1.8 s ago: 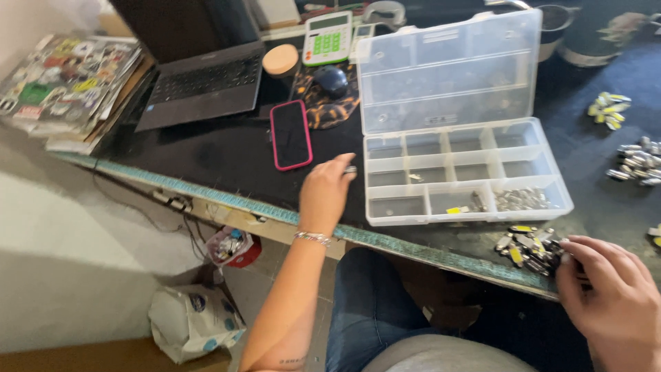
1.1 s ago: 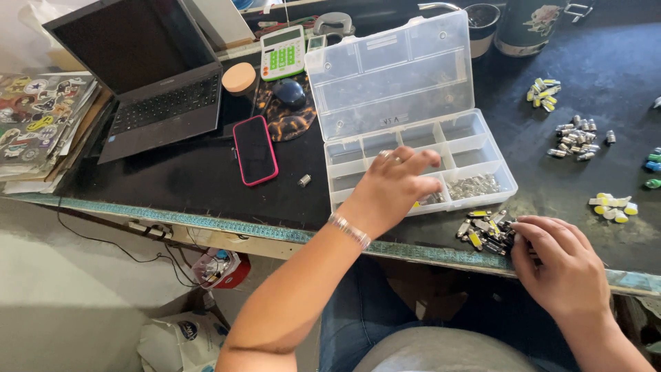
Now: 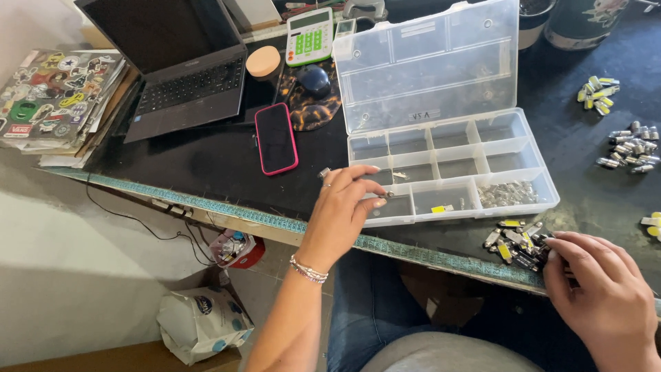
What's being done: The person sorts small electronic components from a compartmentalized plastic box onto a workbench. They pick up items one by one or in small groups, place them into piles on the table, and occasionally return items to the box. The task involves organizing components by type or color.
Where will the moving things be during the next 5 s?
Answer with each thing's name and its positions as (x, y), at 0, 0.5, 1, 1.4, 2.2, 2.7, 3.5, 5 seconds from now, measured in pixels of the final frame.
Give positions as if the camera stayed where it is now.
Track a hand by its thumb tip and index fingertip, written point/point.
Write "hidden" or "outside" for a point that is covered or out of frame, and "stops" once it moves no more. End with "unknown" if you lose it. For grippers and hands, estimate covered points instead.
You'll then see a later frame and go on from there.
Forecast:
clear plastic compartment box: (436, 126) (436, 126) (436, 126) (436, 126) (436, 126) (436, 126) (436, 126) (422, 127)
glass tube bulb with metal caps: (386, 194) (397, 204) (382, 213) (367, 220) (372, 230) hidden hidden hidden
left hand: (379, 198)/(382, 195) (393, 210)/(411, 198) (385, 226)/(391, 211) (377, 235)/(372, 221) (370, 245)/(380, 215) outside (456, 218)/(456, 211) (435, 218)/(430, 213)
right hand: (557, 251)/(552, 241) (559, 248)/(552, 242) (557, 247)/(549, 241) (556, 248)/(552, 239) (558, 247)/(551, 240) (557, 251)/(551, 239) (561, 253)/(555, 244) (463, 231)/(469, 196)

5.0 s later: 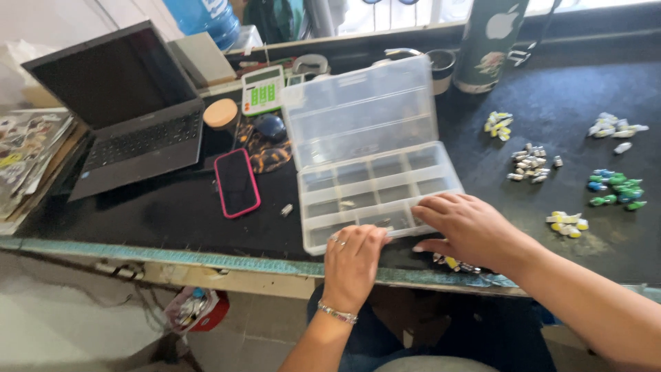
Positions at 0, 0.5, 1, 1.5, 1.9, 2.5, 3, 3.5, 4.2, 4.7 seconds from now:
clear plastic compartment box: (370, 161) (355, 161) (372, 159) stops
left hand: (391, 238)/(386, 234) (383, 233)/(381, 228) (390, 235)/(391, 233) (390, 232)/(390, 230) (389, 235)/(389, 230) (395, 234)/(389, 221) (396, 243)/(405, 213) (398, 241)/(402, 227) (394, 240)/(388, 230) (391, 240)/(389, 233)
right hand: (417, 248)/(417, 216) (415, 234)/(406, 207) (448, 184)/(449, 157) (412, 244)/(414, 214) (414, 245)/(421, 219) (414, 236)/(424, 218) (420, 235)/(413, 210) (423, 233)/(416, 209) stops

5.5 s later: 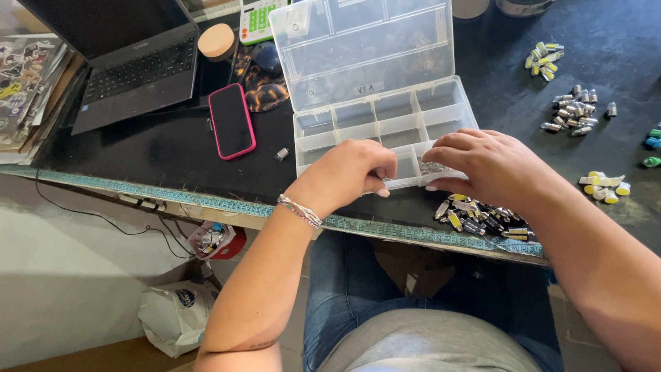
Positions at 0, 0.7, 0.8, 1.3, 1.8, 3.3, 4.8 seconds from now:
clear plastic compartment box: (377, 100) (377, 100) (377, 100) (377, 100) (377, 100) (368, 100) (357, 97)
left hand: (379, 192)/(383, 183) (402, 209)/(414, 197) (401, 201)/(400, 173) (389, 193)/(379, 184) (406, 211)/(414, 211) (354, 196)/(343, 177) (351, 196)/(339, 187)
right hand: (432, 187)/(426, 159) (432, 187)/(426, 159) (431, 187)/(425, 158) (432, 187)/(427, 160) (432, 187)/(428, 161) (445, 160)/(437, 146) (414, 150)/(429, 154)

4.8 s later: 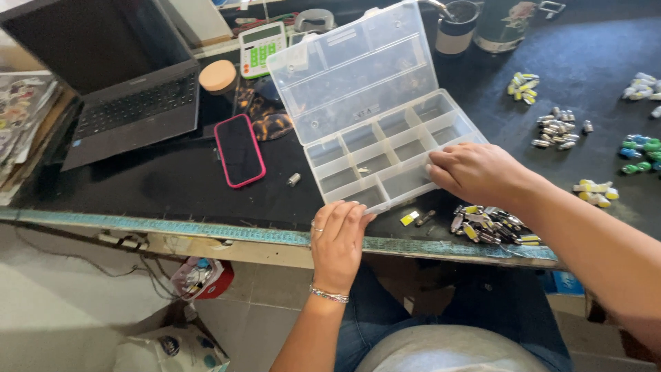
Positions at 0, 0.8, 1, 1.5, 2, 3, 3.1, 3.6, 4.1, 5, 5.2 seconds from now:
bunch of clear glass bulbs: hidden (448, 159) (450, 154) (470, 119) (512, 135) (468, 176) (470, 177) (447, 199) (413, 250) (444, 225) (435, 222)
left hand: (376, 214)/(364, 206) (372, 211)/(365, 207) (377, 213)/(365, 205) (403, 221)/(389, 206) (446, 152)/(491, 140) (440, 140)/(455, 140) (438, 152)/(462, 144) (421, 166)/(441, 164) (392, 218)/(411, 220) (422, 196)/(440, 198) (413, 194)/(431, 196)
right hand: (430, 169)/(441, 172) (431, 152)/(455, 168) (434, 150)/(449, 156) (446, 115)/(453, 125) (506, 101)/(510, 136) (477, 152)/(439, 146) (501, 138)/(455, 131) (464, 142)/(468, 145) (454, 153)/(459, 152) (440, 157)/(444, 151) (441, 159)/(447, 151)

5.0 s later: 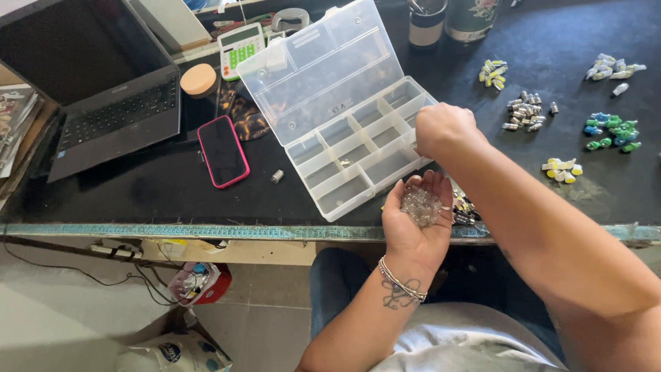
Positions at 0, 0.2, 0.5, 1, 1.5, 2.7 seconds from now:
bunch of clear glass bulbs: (420, 206) (413, 204) (408, 197) (412, 195) (429, 178) hidden
left hand: (401, 181)/(418, 181) (393, 179)/(409, 180) (388, 173)/(403, 173) (392, 173)/(408, 172) (407, 156)/(427, 151) (470, 108)/(475, 116)
right hand: (420, 144)/(423, 138) (420, 145)/(426, 138) (419, 148)/(433, 138) (427, 138)/(427, 126) (435, 130)/(435, 122) (482, 123)/(477, 121)

